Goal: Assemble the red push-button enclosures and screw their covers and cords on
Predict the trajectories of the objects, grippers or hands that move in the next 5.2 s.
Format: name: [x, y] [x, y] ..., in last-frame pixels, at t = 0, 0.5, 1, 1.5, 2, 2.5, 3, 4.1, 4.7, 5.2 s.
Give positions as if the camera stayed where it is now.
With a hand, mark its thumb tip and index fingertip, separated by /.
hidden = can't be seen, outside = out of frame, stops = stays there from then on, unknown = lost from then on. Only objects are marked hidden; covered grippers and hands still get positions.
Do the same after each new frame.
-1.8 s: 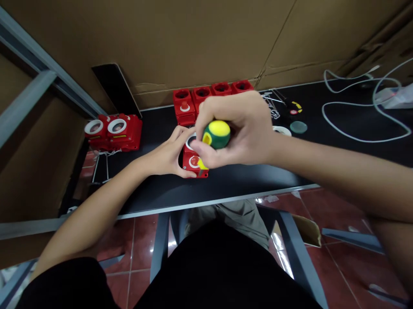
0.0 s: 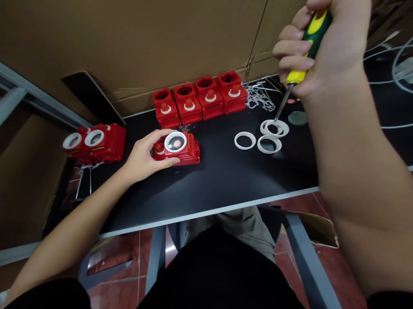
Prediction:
red push-button enclosure with white ring: [177, 149] [176, 150] [179, 154] [181, 157] [181, 157] [176, 148] stops
green and yellow screwdriver: [303, 58] [345, 11] [274, 94] [271, 99] [244, 111] [210, 140] [204, 143] [196, 91] [168, 99] [173, 106]
left hand: [182, 160]/[176, 133] [182, 162]/[175, 142] [182, 164]/[179, 143] [181, 168]/[183, 147] [182, 169]/[183, 147] [178, 158]/[172, 132] [178, 159]/[174, 136] [178, 159]/[175, 139] [179, 160]/[172, 143] [178, 160]/[172, 142]
right hand: [301, 8]/[316, 24] [308, 32]/[301, 44] [265, 110]/[274, 103] [267, 112]/[274, 108] [241, 123]/[243, 121] [198, 147]/[194, 147] [187, 155]/[191, 153] [163, 66]/[208, 98] [134, 71]/[165, 97] [147, 81]/[168, 108]

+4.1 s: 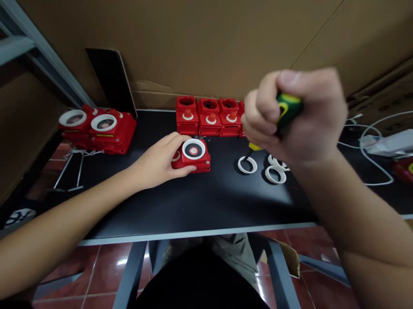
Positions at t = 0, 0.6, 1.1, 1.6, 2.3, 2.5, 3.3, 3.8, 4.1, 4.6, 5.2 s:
green and yellow screwdriver: [279, 116] [243, 113] [235, 119] [226, 126] [228, 130] [234, 125] [245, 128] [236, 130] [229, 127] [227, 127] [231, 123]
right hand: [272, 85]/[276, 124] [221, 76]/[244, 111] [215, 87]/[235, 120] [215, 76]/[217, 123] [227, 139]/[210, 134] [217, 129]/[240, 122] [251, 136]/[226, 141] [251, 127]/[223, 123] [225, 126]/[234, 111] [205, 123]/[246, 114] [269, 102]/[224, 106]

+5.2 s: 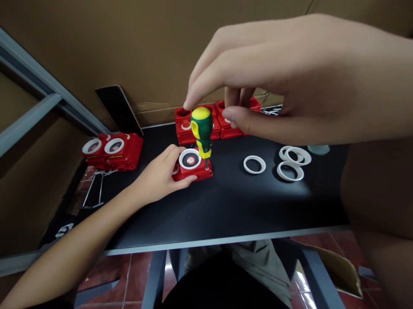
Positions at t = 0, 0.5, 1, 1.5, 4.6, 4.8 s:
green and yellow screwdriver: [203, 135] [206, 136] [212, 138] [210, 142] hidden [213, 140]
right hand: [234, 109]/[194, 120] [224, 116]/[199, 129] [217, 127]/[185, 125] [199, 130]/[206, 126] unknown

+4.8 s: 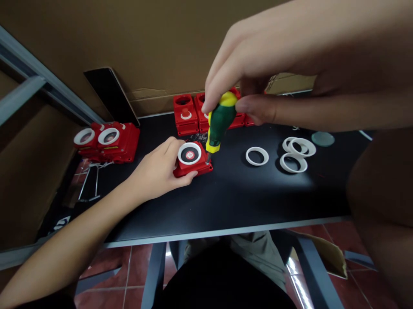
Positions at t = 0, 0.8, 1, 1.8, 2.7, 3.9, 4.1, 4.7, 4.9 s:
green and yellow screwdriver: [219, 126] [217, 127] [215, 128] [221, 127] [218, 132] [211, 130] stops
right hand: [253, 104]/[214, 121] [226, 110]/[195, 102] [209, 116]/[192, 99] [252, 96]/[210, 114] [235, 112]/[214, 130] [233, 108]/[192, 126] [234, 109]/[198, 134] [222, 116]/[202, 117] [214, 125]/[211, 111]

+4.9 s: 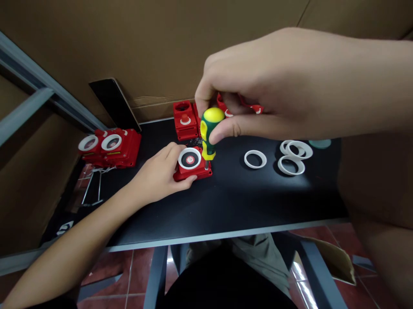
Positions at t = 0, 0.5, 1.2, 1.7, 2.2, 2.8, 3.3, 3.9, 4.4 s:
green and yellow screwdriver: [209, 136] [214, 137] [217, 134] [220, 132] [215, 131] [209, 133] [210, 134] [216, 134] [217, 135]
right hand: [210, 132]/[208, 119] [210, 138]/[233, 110] [220, 147]/[215, 118] [236, 124]/[200, 126] [225, 120]/[196, 125] [217, 122]/[185, 113] [209, 130]/[184, 101] [223, 133]/[198, 122] [225, 131]/[195, 130]

